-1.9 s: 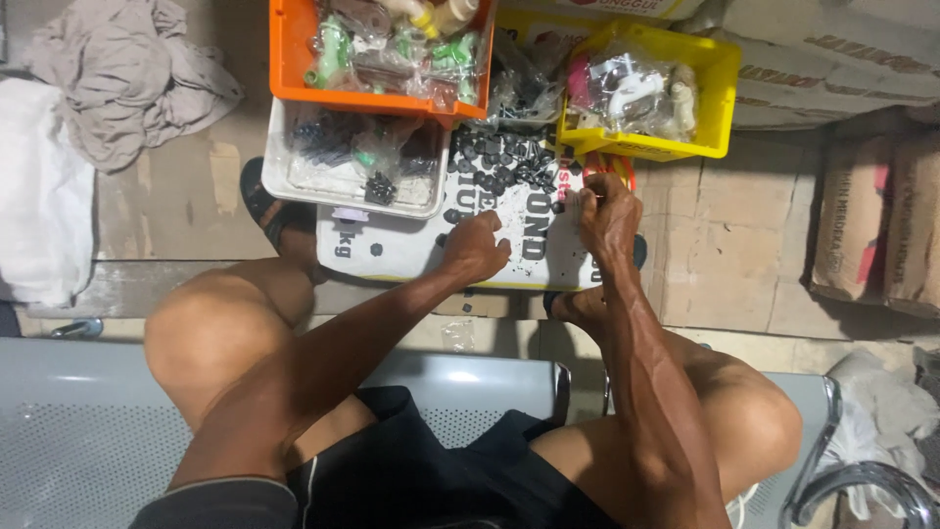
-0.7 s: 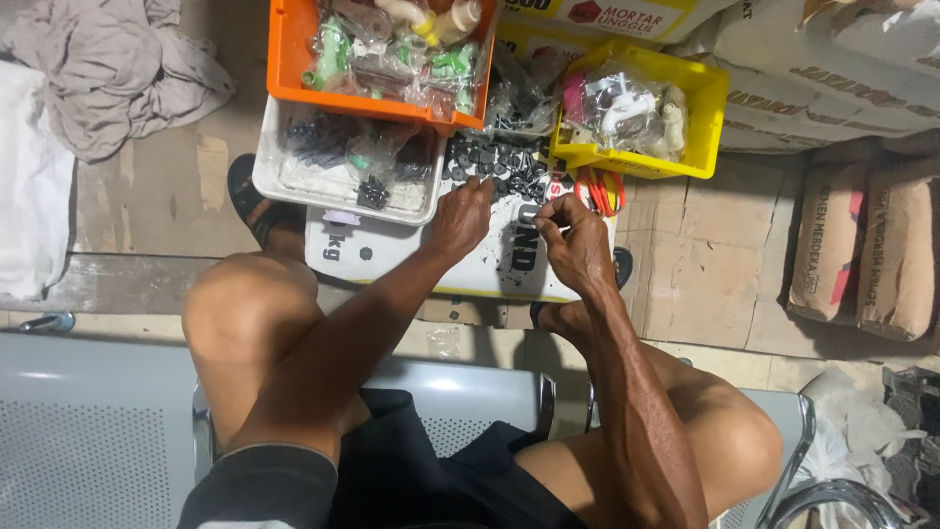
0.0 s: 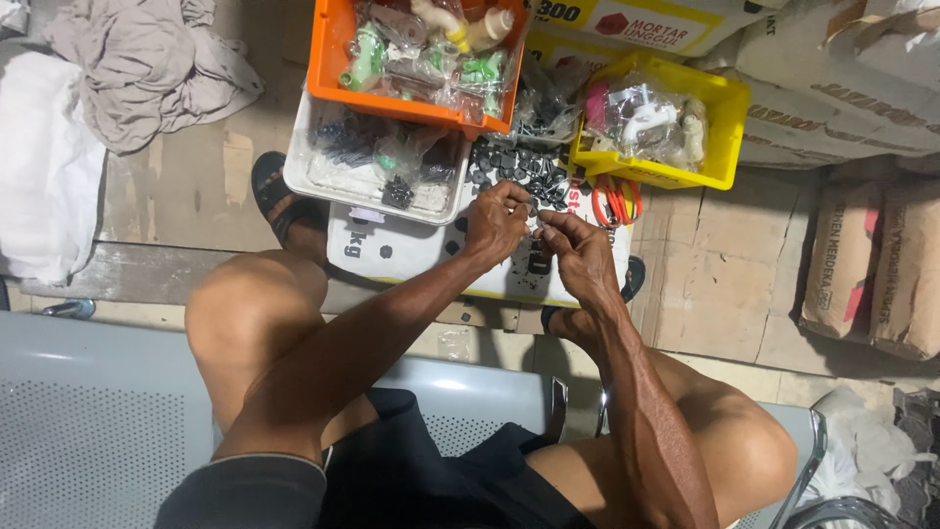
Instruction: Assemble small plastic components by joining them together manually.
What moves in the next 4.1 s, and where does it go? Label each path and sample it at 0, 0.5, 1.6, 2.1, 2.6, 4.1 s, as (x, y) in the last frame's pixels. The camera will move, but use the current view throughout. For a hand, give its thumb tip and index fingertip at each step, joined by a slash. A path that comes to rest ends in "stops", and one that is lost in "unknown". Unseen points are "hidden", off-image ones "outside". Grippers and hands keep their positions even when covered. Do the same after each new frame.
small black plastic cap piece: hidden hidden hidden (559, 227) (559, 225) (538, 220)
left hand: (523, 204)/(528, 198) (523, 223)/(533, 221) (483, 247)/(484, 233) (500, 225)/(511, 215) (517, 219)/(517, 224) (527, 219)/(539, 218)
right hand: (546, 230)/(538, 214) (543, 228)/(536, 220) (582, 261)/(582, 239) (571, 232)/(569, 225) (560, 229)/(560, 223) (540, 226)/(548, 218)

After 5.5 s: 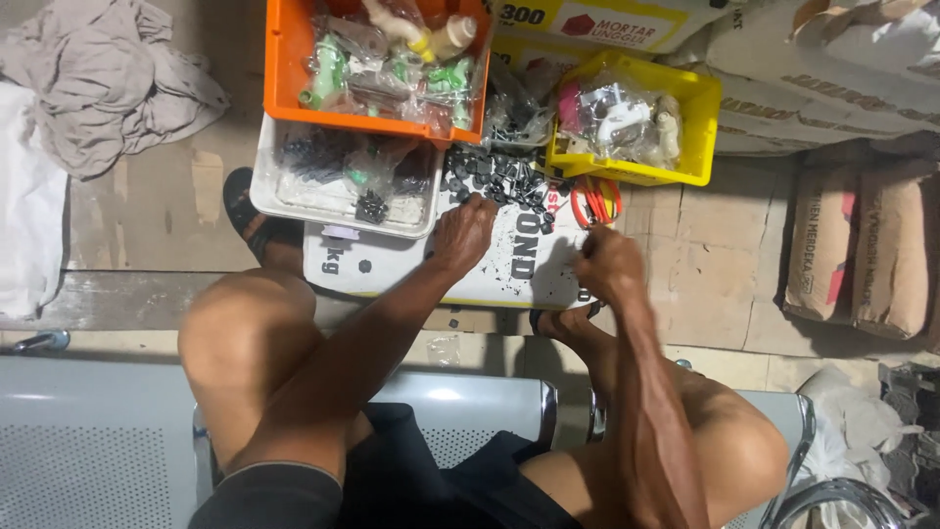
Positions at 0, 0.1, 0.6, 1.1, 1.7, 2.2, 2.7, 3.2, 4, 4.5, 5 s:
small black plastic cap piece: hidden hidden hidden (524, 222) (523, 231) (544, 216) hidden hidden hidden hidden hidden
small black plastic cap piece: hidden hidden hidden hidden hidden hidden hidden (583, 251) (530, 230) (519, 226) (507, 225)
left hand: (486, 216)/(485, 217) (488, 215)/(486, 219) (495, 220)/(497, 217) (507, 212)/(512, 204) (516, 220)/(525, 215) (510, 230)/(512, 215) (460, 243)/(464, 227) (465, 231)/(472, 215) (491, 222)/(486, 222) (509, 215)/(512, 211) (501, 215)/(507, 212)
right hand: (570, 261)/(578, 257) (617, 264)/(629, 256) (712, 295)/(711, 282) (541, 234)/(535, 214) (533, 234)/(526, 222) (544, 217)/(548, 214) (595, 241)/(590, 239) (579, 256)/(581, 259) (531, 239)/(528, 242) (530, 238)/(525, 244) (515, 240)/(515, 242)

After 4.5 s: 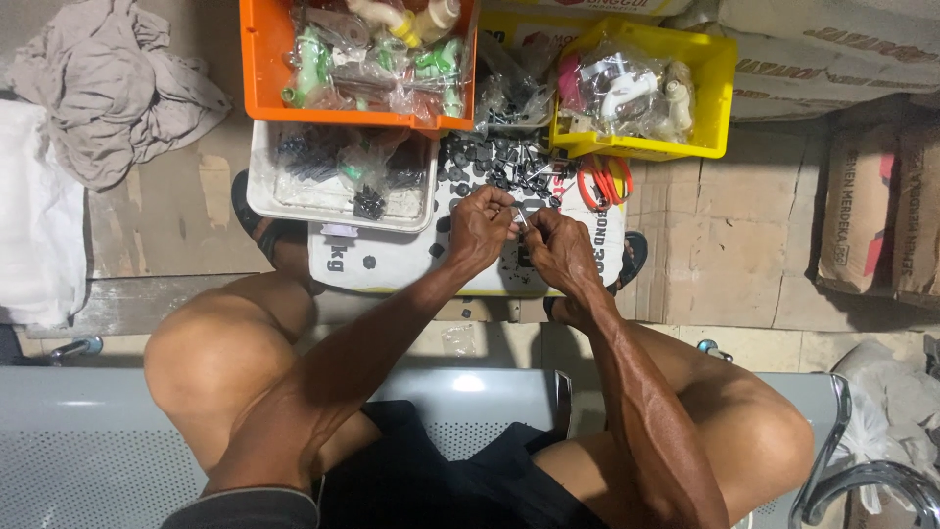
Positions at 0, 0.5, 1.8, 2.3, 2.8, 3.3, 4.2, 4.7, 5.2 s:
small black plastic cap piece: hidden hidden hidden (567, 210) (534, 194) (544, 185) (524, 214) (529, 193) (534, 237)
left hand: (510, 208)/(514, 203) (502, 207)/(508, 204) (478, 242)/(479, 225) (492, 225)/(497, 204) (524, 195)/(534, 192) (525, 193)/(527, 196) (518, 211)/(522, 216) (525, 190)/(515, 186) (508, 207)/(511, 213)
right hand: (533, 230)/(528, 237) (519, 233)/(518, 235) (578, 201)/(580, 197) (565, 215)/(570, 212) (548, 194)/(544, 198) (558, 179)/(551, 178) (531, 215)/(528, 207) (537, 203)/(543, 195) (538, 245)/(539, 235)

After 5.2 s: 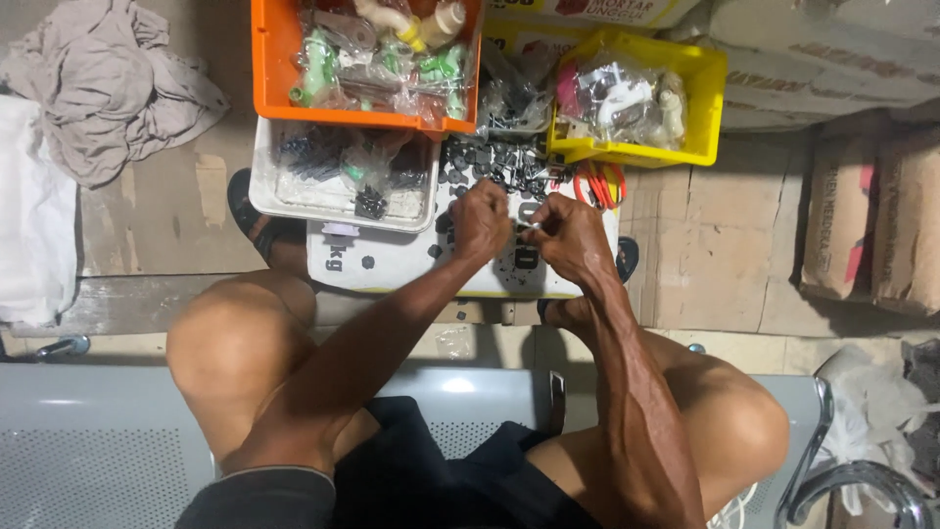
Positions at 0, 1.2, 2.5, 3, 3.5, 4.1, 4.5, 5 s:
small black plastic cap piece: hidden (544, 204) (527, 211) (528, 204) (539, 197) (534, 203) (543, 186) (548, 174)
left hand: (501, 200)/(504, 205) (470, 230)/(471, 223) (512, 213)/(521, 213) (521, 204)/(528, 210) (519, 199)/(525, 202) (518, 199)/(525, 203) (525, 185)/(535, 181) (549, 179)/(546, 169)
right hand: (530, 235)/(532, 226) (541, 213)/(543, 202) (535, 212)/(531, 200) (532, 210)/(532, 205) (548, 200)/(543, 190) (544, 206)/(542, 196) (547, 192)/(549, 178) (545, 181)/(548, 181)

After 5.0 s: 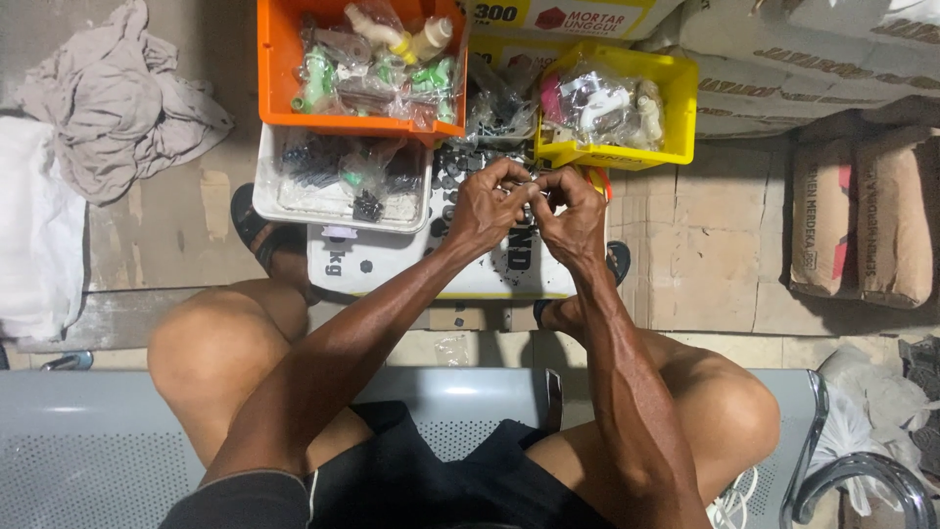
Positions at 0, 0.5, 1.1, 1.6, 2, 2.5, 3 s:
small black plastic cap piece: (533, 181) (564, 181) hidden hidden hidden hidden hidden
small black plastic cap piece: hidden hidden (553, 220) (542, 223) (537, 220) (529, 214) (518, 207)
small black round washer: hidden hidden (485, 215) (500, 231) (500, 226) (498, 223) (511, 205)
left hand: (534, 185)/(531, 176) (489, 189)/(496, 194) (495, 215)/(500, 209) (511, 237)/(516, 234) (512, 229)/(519, 228) (501, 234)/(502, 237) (513, 202)/(517, 195)
right hand: (531, 187)/(534, 188) (565, 192)/(569, 186) (551, 230)/(551, 217) (543, 229)/(542, 220) (540, 228)/(543, 222) (553, 222)/(552, 223) (520, 208)/(526, 204)

